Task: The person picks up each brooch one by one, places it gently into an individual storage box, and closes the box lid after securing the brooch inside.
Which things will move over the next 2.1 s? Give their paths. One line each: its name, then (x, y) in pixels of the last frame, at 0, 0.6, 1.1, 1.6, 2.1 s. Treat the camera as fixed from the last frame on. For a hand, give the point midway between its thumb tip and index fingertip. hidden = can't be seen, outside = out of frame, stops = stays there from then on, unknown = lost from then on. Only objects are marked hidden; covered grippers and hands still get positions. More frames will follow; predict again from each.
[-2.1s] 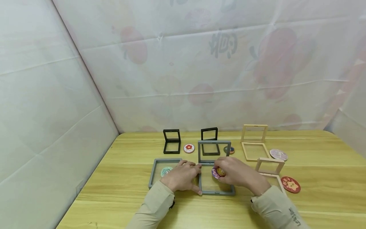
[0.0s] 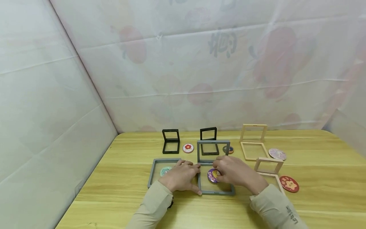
left hand: (205, 185) (201, 172) (199, 161) (194, 149) (197, 148)
right hand: (219, 178) (223, 172) (228, 165) (231, 148) (233, 147)

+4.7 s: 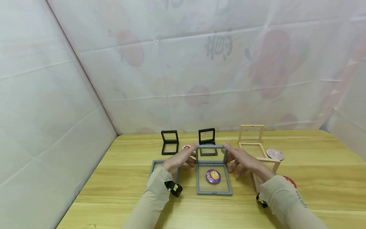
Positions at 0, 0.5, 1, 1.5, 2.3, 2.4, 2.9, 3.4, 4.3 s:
left hand: (200, 152) (201, 152) (202, 153) (201, 157) (202, 164) (203, 166) (202, 171) (203, 173) (203, 180)
right hand: (228, 152) (228, 152) (225, 152) (226, 154) (224, 165) (224, 166) (225, 170) (226, 173) (228, 183)

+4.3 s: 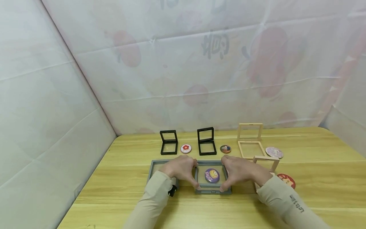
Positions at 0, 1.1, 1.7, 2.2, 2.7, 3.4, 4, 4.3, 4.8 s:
left hand: (202, 180) (200, 189) (200, 190) (201, 189) (200, 189) (214, 177) (226, 176) (228, 176) (237, 177)
right hand: (226, 183) (225, 186) (225, 187) (226, 188) (225, 187) (226, 180) (239, 177) (242, 177) (252, 178)

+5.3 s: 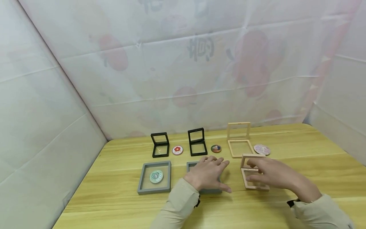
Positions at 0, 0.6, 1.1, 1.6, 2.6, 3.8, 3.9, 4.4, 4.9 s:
left hand: (234, 178) (240, 179) (244, 179) (248, 182) (249, 188) (246, 188) stops
right hand: (251, 177) (262, 176) (270, 176) (272, 176) (274, 176) (278, 182) (278, 182) (278, 180) (272, 179)

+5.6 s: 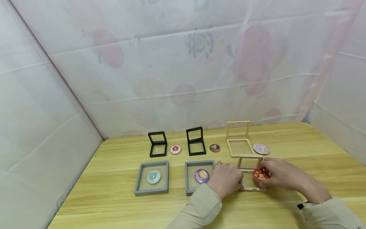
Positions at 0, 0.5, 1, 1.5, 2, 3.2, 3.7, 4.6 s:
red round brooch with yellow star: (262, 175) (258, 176) (252, 177) stops
left hand: (246, 189) (245, 188) (245, 187) (243, 185) (244, 189) (244, 162) stops
right hand: (263, 181) (260, 183) (256, 183) (255, 183) (257, 180) (267, 158) (263, 161) (261, 161)

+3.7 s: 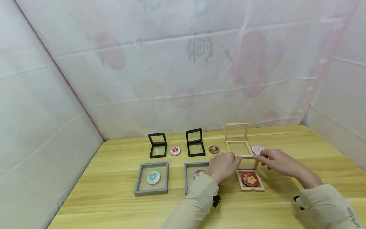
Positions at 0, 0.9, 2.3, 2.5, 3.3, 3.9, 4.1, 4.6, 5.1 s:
left hand: (242, 164) (242, 162) (247, 168) (247, 170) (248, 174) (247, 174) (248, 177) (247, 183) (246, 186)
right hand: (261, 162) (258, 162) (261, 168) (261, 170) (259, 172) (259, 174) (259, 175) (258, 178) (258, 179)

